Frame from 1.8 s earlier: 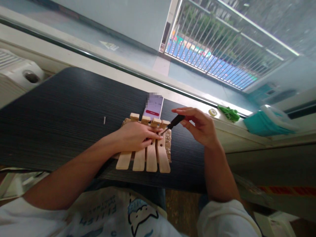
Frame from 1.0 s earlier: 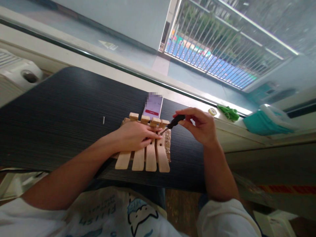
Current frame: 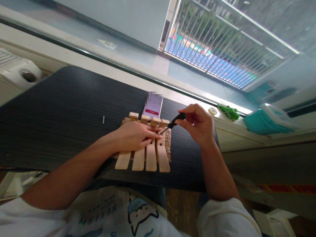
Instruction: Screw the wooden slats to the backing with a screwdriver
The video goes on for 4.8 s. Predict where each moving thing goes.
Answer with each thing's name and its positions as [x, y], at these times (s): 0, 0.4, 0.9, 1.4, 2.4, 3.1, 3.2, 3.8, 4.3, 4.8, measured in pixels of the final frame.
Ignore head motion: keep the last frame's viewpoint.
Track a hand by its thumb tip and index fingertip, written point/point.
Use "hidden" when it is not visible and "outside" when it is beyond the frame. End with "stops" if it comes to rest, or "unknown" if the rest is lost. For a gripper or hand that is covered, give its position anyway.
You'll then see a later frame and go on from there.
right hand: [173, 120]/[178, 114] [172, 120]/[178, 113] [174, 121]/[179, 115] [178, 124]/[180, 116] [173, 125]/[176, 114] [171, 122]/[178, 113] [172, 122]/[178, 115] [179, 122]/[177, 114] [176, 122]/[173, 113] [173, 122]/[175, 113]

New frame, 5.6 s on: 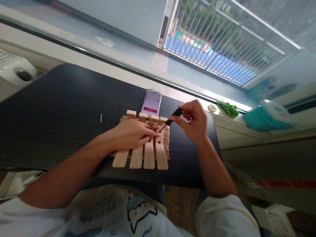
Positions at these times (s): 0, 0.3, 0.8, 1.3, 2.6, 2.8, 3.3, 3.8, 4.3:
right hand: [169, 117]/[178, 110] [168, 117]/[178, 109] [173, 119]/[175, 112] [172, 123]/[168, 113] [166, 124]/[173, 115] [167, 123]/[174, 115] [168, 123]/[171, 114] [172, 122]/[170, 112] [172, 121]/[167, 111]

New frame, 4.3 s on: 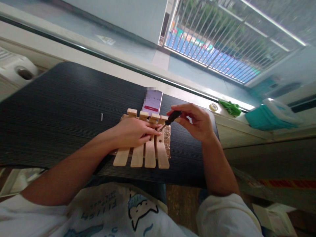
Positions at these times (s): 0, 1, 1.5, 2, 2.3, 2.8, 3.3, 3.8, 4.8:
right hand: [173, 119]/[169, 110] [168, 120]/[174, 110] [167, 118]/[175, 111] [168, 119]/[168, 111] [177, 118]/[168, 110] [175, 118]/[168, 112] [173, 118]/[170, 110] [171, 119]/[172, 110] [169, 118]/[178, 110]

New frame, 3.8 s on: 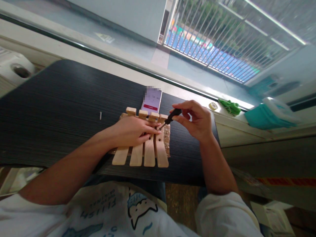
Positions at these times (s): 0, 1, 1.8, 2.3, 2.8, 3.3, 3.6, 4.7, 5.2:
right hand: [171, 117]/[171, 108] [168, 117]/[177, 108] [175, 118]/[174, 108] [172, 118]/[171, 108] [169, 117]/[173, 107] [167, 118]/[176, 108] [167, 117]/[177, 109] [177, 119]/[177, 114] [174, 117]/[172, 109]

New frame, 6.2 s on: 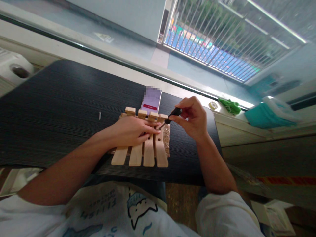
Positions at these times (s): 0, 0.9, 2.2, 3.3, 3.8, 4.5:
right hand: [166, 119]/[175, 109] [165, 116]/[176, 107] [171, 119]/[173, 110] [167, 115]/[176, 108] [166, 116]/[174, 109] [173, 117]/[173, 108]

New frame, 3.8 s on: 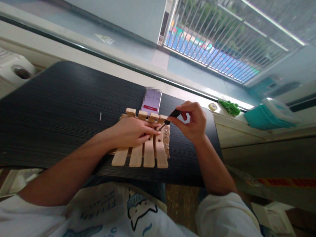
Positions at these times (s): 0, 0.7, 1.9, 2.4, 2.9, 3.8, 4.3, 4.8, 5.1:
right hand: [167, 118]/[175, 110] [173, 118]/[174, 110] [169, 120]/[170, 110] [167, 120]/[172, 110] [167, 118]/[175, 109] [172, 119]/[172, 111] [171, 119]/[168, 109] [169, 119]/[168, 110] [168, 120]/[170, 109]

